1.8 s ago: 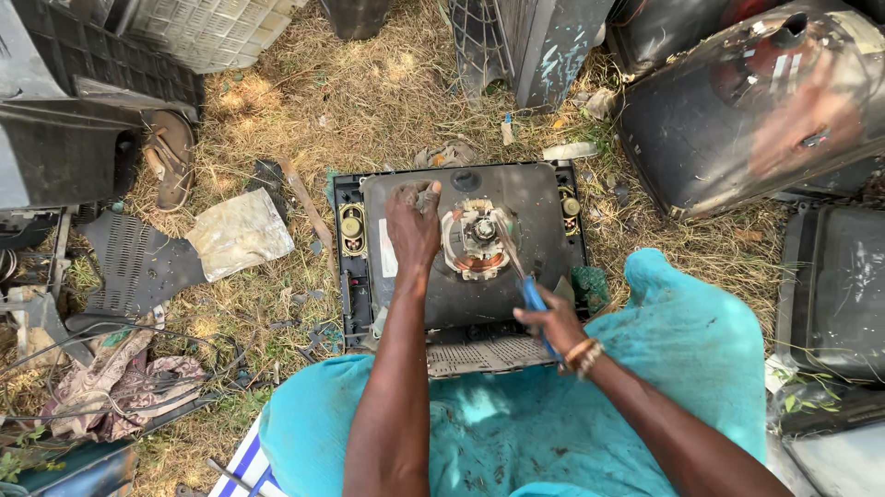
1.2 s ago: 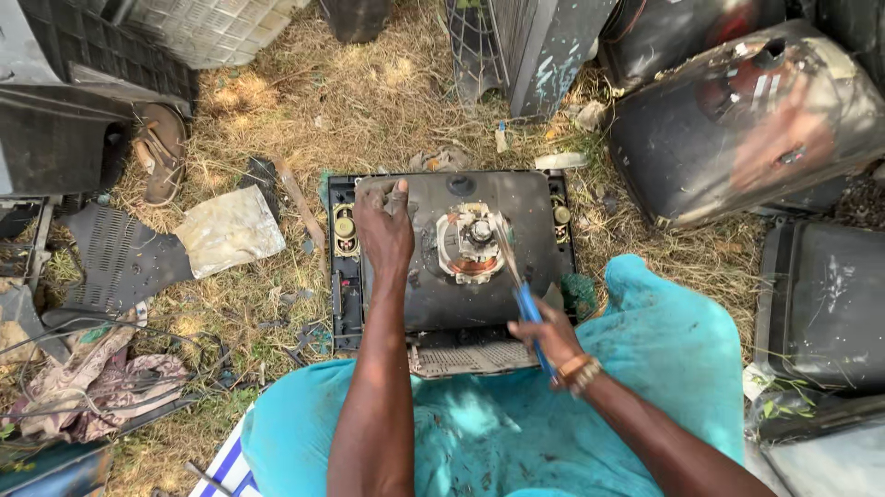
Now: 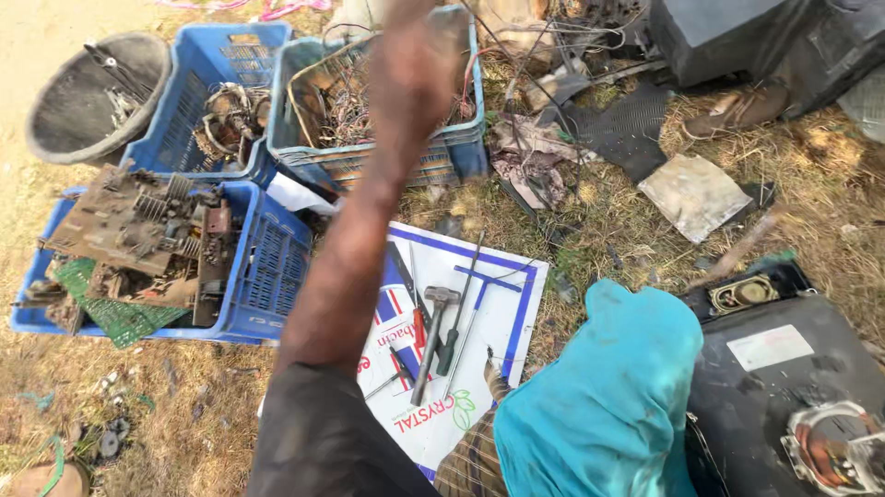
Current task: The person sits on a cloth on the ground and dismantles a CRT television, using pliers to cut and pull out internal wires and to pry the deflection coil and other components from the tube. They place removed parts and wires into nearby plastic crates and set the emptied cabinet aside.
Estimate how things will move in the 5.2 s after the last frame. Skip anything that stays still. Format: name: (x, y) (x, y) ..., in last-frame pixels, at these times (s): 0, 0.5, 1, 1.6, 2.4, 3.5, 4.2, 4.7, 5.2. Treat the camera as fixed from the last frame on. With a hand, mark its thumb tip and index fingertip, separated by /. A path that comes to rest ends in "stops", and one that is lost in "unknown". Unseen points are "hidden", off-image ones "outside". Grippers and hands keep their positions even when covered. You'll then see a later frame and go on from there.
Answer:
copper deflection coil with white plastic frame: (838, 449) (838, 449) (856, 454) (847, 455) (884, 457) outside outside outside outside
left hand: (462, 38)/(451, 22) (601, 205)/(592, 176) (845, 482)/outside (861, 488)/outside outside outside outside outside outside
right hand: (757, 468)/(746, 442) outside outside outside outside outside outside outside outside

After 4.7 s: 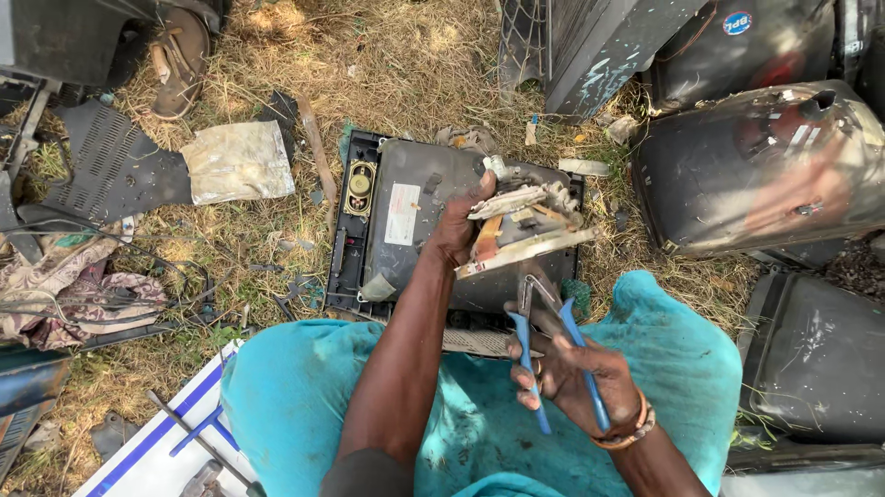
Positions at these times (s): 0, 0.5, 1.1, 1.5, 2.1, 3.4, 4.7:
blue-handled pliers: (546, 331) (606, 299) (577, 272) (580, 270) (581, 277) (463, 322) (463, 322)
copper deflection coil with white plastic frame: (526, 225) (544, 224) (523, 258) (525, 257) (530, 258) (502, 279) (566, 274)
glass tube neck with electron gun: hidden hidden (494, 232) (495, 230) (504, 240) (475, 253) (534, 248)
small metal clamp: hidden hidden hidden hidden hidden (469, 242) (440, 178)
left hand: (486, 180)/(516, 188) (535, 193)/(528, 167) (500, 231)/(494, 223) (500, 224)/(492, 215) (515, 233)/(506, 220) (477, 243)/(470, 229) (435, 177)/(426, 170)
right hand: (562, 346)/(516, 314) (615, 302)/(589, 277) (542, 281)/(567, 256) (545, 279)/(567, 253) (547, 278)/(561, 261) (526, 263)/(520, 257) (612, 270)/(602, 257)

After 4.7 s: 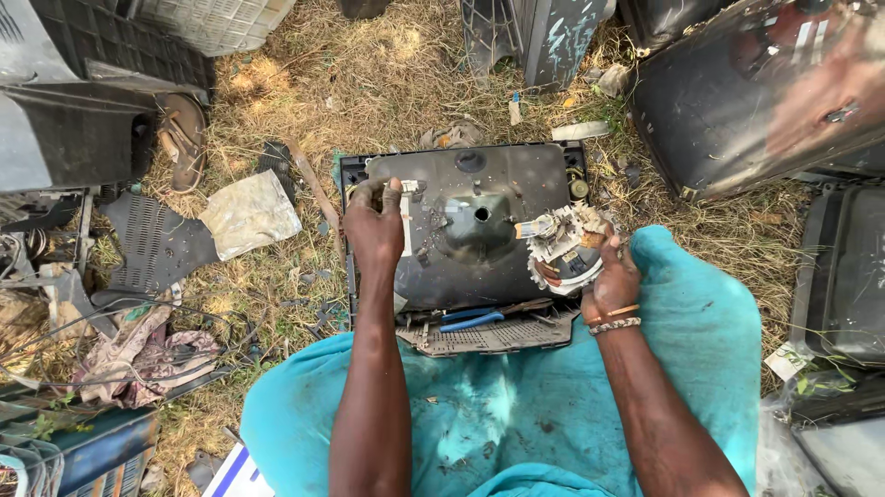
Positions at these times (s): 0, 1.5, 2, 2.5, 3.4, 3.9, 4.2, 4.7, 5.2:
copper deflection coil with white plastic frame: (568, 248) (584, 258) (540, 276) (472, 305) outside outside hidden hidden hidden
glass tube neck with electron gun: (534, 228) (478, 273) hidden hidden hidden hidden hidden hidden hidden
left hand: (401, 187)/(394, 182) (505, 284)/(489, 259) outside (350, 362)/(349, 323) outside (281, 493)/(277, 479) outside (444, 329)/(429, 309) (470, 347)/(464, 337)

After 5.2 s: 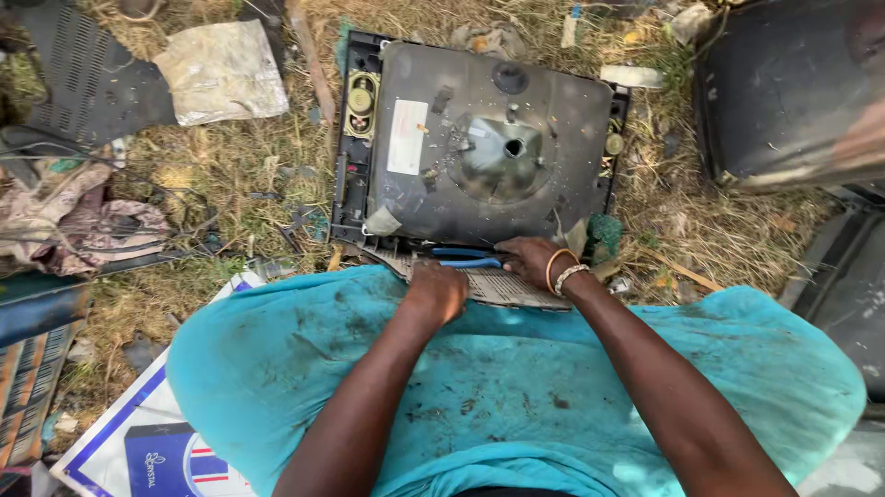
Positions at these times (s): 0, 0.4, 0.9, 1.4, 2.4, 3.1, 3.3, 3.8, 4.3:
blue-handled pliers: (473, 258) (484, 242) (343, 60) (218, 245) stops
grey glass CRT picture tube: (491, 149) (491, 149) (491, 149) (491, 149) (491, 149) (404, 111) (388, 101) hidden hidden
black plastic TV cabinet: (477, 280) (430, 268) (429, 263) (430, 257) (441, 256) (494, 249) (538, 172) (587, 97) (614, 44)
left hand: (459, 304)/(454, 291) (483, 275)/(483, 269) (500, 272)/(505, 259) (504, 262)/(507, 249) (464, 276)/(466, 277) (489, 172)/(503, 170) (507, 92)/(543, 16) (538, 114)/(510, 35) (575, 38)/outside
right hand: (503, 268)/(496, 246) (494, 252)/(497, 239) (225, 206)/(240, 177) (467, 242)/(476, 216) (549, 293)/(537, 282) (641, 284)/(647, 261) (692, 184)/(693, 169) (795, 76)/(881, 12) (774, 241)/(770, 225)

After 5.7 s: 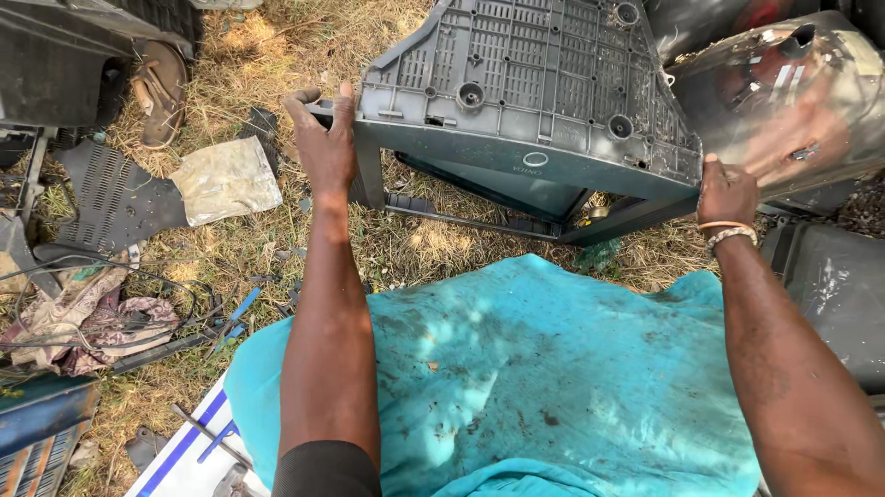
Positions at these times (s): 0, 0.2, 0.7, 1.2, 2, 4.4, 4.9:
black plastic TV cabinet: (526, 117) (528, 123) (508, 125) (504, 130) (502, 140) (468, 175) (392, 141)
left hand: (348, 88)/(318, 94) (344, 98)/(317, 100) (437, 171)/(394, 114) (495, 200)/(488, 149) (487, 226)/(476, 178) (447, 377)/(404, 289) (388, 400)/(377, 349)
right hand: (712, 151)/(704, 179) (712, 167)/(707, 188) (680, 201)/(676, 241) (678, 207)/(678, 235) (684, 231)/(686, 228) unknown

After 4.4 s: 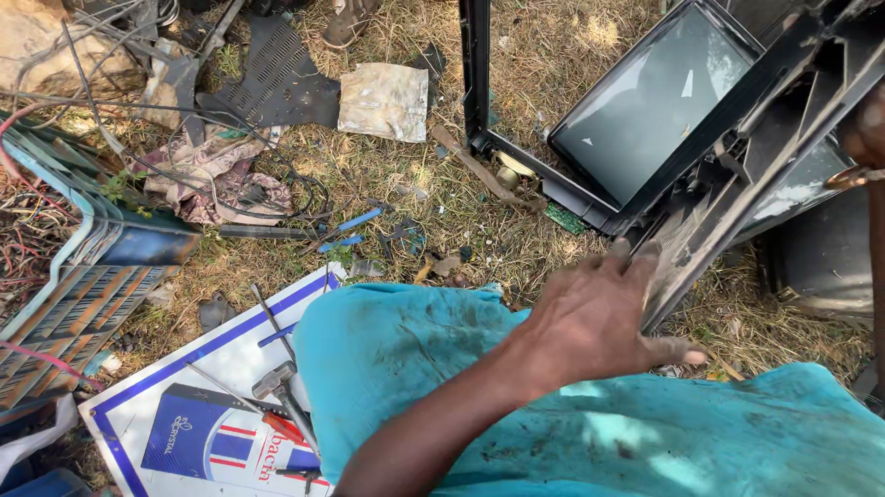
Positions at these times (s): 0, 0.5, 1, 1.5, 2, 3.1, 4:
grey glass CRT picture tube: (661, 108) (661, 108) (661, 108) (661, 108) (697, 106) (727, 102) (797, 149)
black plastic TV cabinet: (705, 173) (655, 111) (505, 29) (463, 29) stops
left hand: (701, 347)/(660, 250) (643, 344)/(625, 294) (603, 158)/(550, 97) (463, 73)/(411, 37) (477, 50)/(456, 31) (590, 78)/(576, 60) (585, 63)/(561, 70)

